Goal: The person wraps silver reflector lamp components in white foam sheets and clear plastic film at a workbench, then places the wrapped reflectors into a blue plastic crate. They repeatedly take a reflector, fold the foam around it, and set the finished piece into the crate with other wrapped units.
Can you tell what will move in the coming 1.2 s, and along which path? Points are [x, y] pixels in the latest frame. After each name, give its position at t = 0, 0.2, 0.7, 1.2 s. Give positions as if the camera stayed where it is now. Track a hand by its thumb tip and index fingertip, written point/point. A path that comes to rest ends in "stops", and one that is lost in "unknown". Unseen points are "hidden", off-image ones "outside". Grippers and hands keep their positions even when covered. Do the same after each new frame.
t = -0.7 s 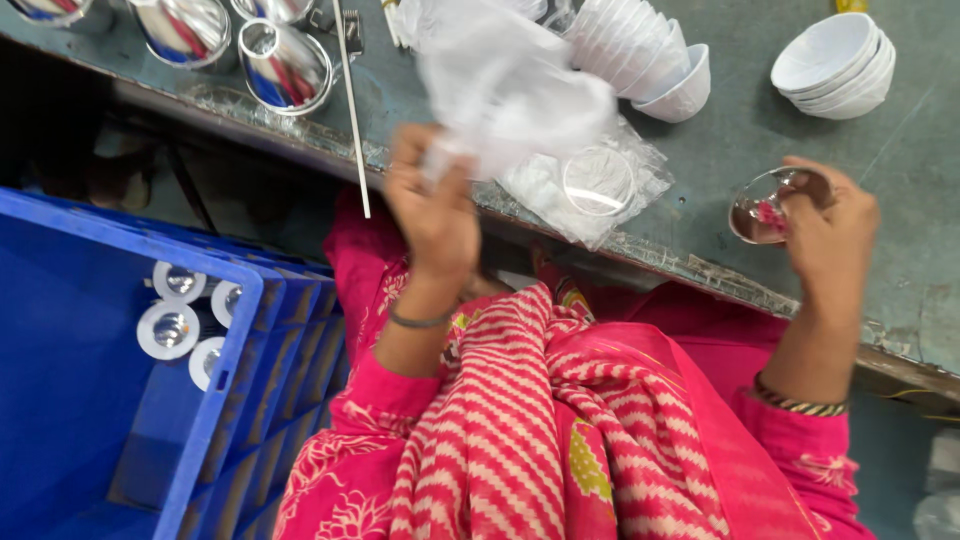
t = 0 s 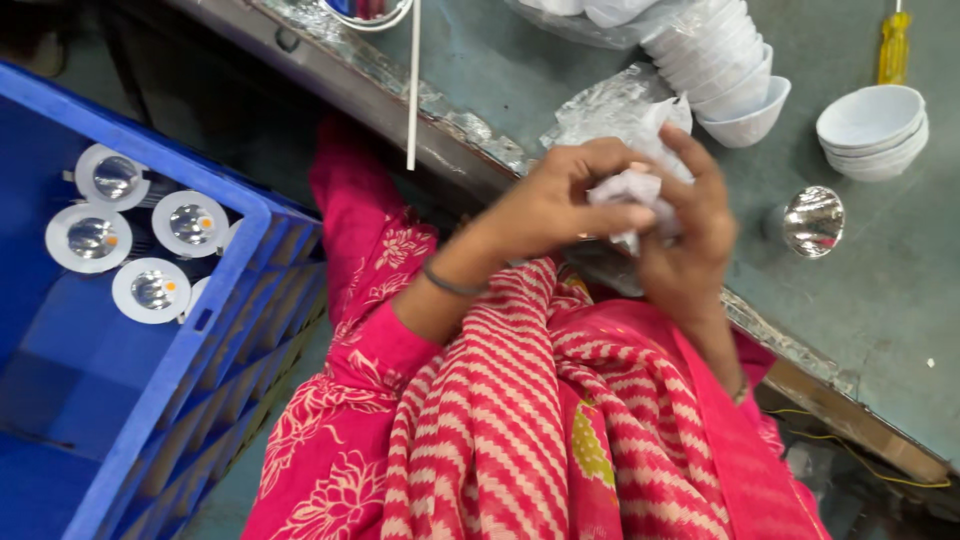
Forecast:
white foam wrapping sheet: [631, 202] [651, 126] outside hidden
left hand: [621, 201]/[630, 169] [530, 59]/[531, 35] outside outside
right hand: [634, 201]/[641, 172] [664, 151]/[660, 134] outside outside

